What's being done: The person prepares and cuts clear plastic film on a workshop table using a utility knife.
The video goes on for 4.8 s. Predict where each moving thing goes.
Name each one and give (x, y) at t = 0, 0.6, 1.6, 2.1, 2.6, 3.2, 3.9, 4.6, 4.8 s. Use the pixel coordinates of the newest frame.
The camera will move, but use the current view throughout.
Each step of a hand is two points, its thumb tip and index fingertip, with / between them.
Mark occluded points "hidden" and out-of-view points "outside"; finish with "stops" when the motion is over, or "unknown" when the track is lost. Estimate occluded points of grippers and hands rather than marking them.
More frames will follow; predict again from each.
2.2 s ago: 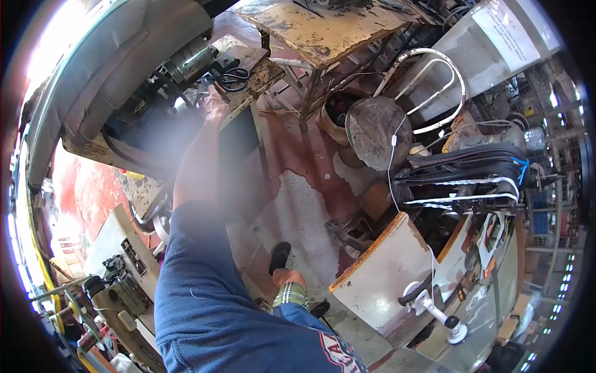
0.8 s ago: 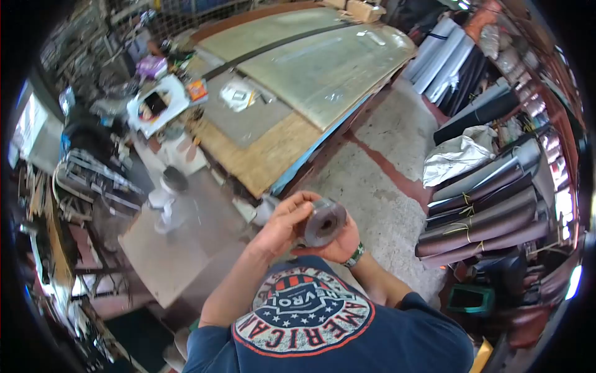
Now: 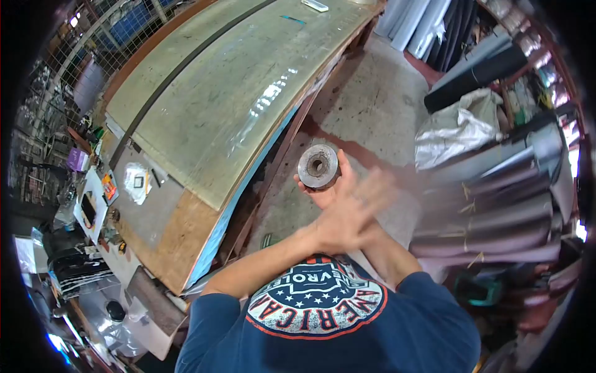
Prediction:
round metal weight with center hole: (318, 167) (366, 60) (351, 10) (282, 31) (267, 37) stops
clear plastic film sheet: (237, 107) (237, 107) (237, 107) (256, 86) (242, 100) (233, 112) (241, 125) stops
left hand: (375, 218)/(387, 178) (352, 47)/(352, 37) outside (217, 39)/(214, 44) (189, 90)/(179, 95) (196, 85)/(191, 90) (159, 115)/(155, 120) (165, 111)/(162, 115) (165, 107)/(162, 109)
right hand: (337, 153)/(309, 152) (378, 52)/(366, 51) outside/(343, 4) (285, 31)/(273, 24) (265, 42)/(260, 28) (205, 67)/(206, 68) (190, 81)/(194, 81) (188, 83)/(186, 80) (187, 82)/(183, 79)

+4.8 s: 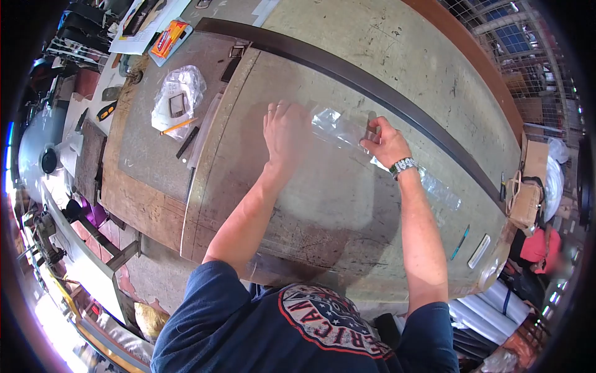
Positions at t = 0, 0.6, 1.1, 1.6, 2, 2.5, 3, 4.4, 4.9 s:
round metal weight with center hole: (431, 245) (431, 245) (431, 245) (431, 245) (431, 245) (431, 245) (431, 245) (431, 237) (371, 175)
clear plastic film sheet: (321, 200) (321, 202) (328, 208) (351, 214) (357, 214) (355, 213) (357, 215) (327, 214) (324, 214)
left hand: (307, 116)/(300, 113) (297, 126)/(287, 114) (298, 131)/(302, 89) (308, 129)/(321, 108) (309, 128)/(320, 103) (308, 124)/(320, 98) (311, 129)/(323, 100) (288, 132)/(293, 98) (283, 127)/(288, 94)
right hand: (363, 144)/(372, 127) (353, 138)/(354, 130) (347, 133)/(344, 121) (428, 199)/(437, 173) (440, 200)/(448, 176) (448, 202)/(451, 180) (439, 207)/(446, 181) (417, 242)/(442, 227) (358, 192)/(384, 149)

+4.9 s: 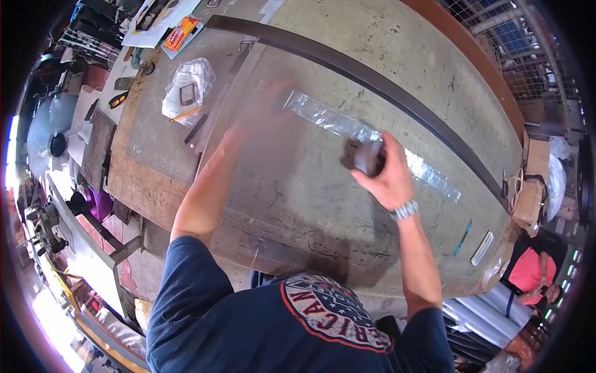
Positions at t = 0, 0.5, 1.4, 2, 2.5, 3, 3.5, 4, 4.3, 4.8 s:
round metal weight with center hole: (370, 157) (333, 93) (365, 85) stops
clear plastic film sheet: (326, 200) (305, 191) (311, 189) (304, 190) (302, 189) (298, 190) (312, 186) (312, 191) stops
left hand: (287, 114)/(292, 83) (284, 108)/(293, 82) (272, 100)/(269, 93) (288, 102)/(284, 97) (279, 96)/(284, 93) (293, 86)/(295, 84) (290, 93)/(290, 93) (289, 95)/(287, 95) stops
right hand: (357, 173)/(382, 132) (328, 108)/(337, 65) (312, 120)/(315, 99) (309, 115)/(315, 101) (310, 108)/(316, 104) (311, 101)/(315, 89) (328, 110)/(331, 94) (311, 138)/(310, 120) (297, 135)/(302, 115) (287, 127)/(293, 105)

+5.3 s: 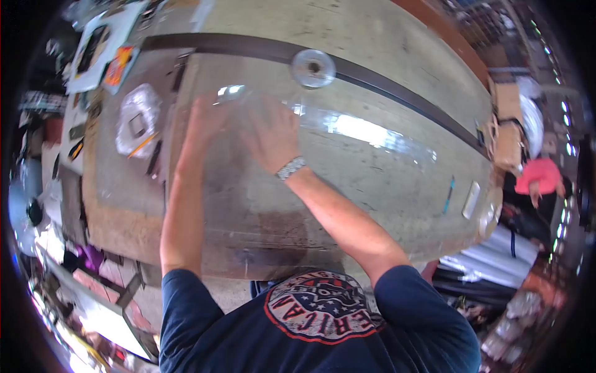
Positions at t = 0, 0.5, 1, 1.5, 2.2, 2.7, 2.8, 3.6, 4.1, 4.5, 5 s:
round metal weight with center hole: (313, 68) (313, 68) (313, 68) (313, 68) (313, 68) (313, 68) (311, 69) (291, 108) stops
clear plastic film sheet: (289, 186) (304, 187) (318, 187) (318, 198) (299, 191) (305, 190) (303, 187) (301, 191) (333, 188) stops
left hand: (237, 100)/(235, 98) (240, 108)/(236, 101) (209, 118)/(211, 107) (238, 126)/(235, 121) (250, 111)/(244, 108) (253, 126)/(253, 85) (252, 126)/(255, 85) (256, 123)/(257, 101) (253, 116)/(257, 90) (258, 149)/(251, 123) (291, 298)/(278, 295)
right hand: (247, 135)/(251, 104) (293, 125)/(298, 92) (356, 140)/(362, 123) (450, 165)/(452, 155) (436, 163)/(435, 143) (336, 103)/(349, 65) (311, 92)/(327, 52) (285, 128)/(306, 88) (303, 134)/(333, 101) (409, 197)/(424, 185) (441, 201)/(450, 198)

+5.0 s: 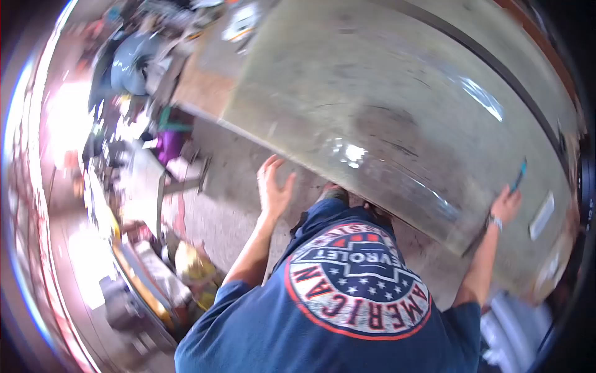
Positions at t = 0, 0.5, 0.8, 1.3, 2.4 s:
clear plastic film sheet: (391, 117) (387, 118) (408, 119) (422, 140) (415, 136)
left hand: (292, 175)/(281, 161) (295, 129)/(278, 114) (319, 130)/(314, 121) (263, 116)/(253, 117) (233, 104)/(241, 104)
right hand: (507, 185)/(518, 188) (439, 212)/(454, 199) (433, 214)/(452, 203) (435, 237)/(449, 226) (460, 247)/(467, 249)

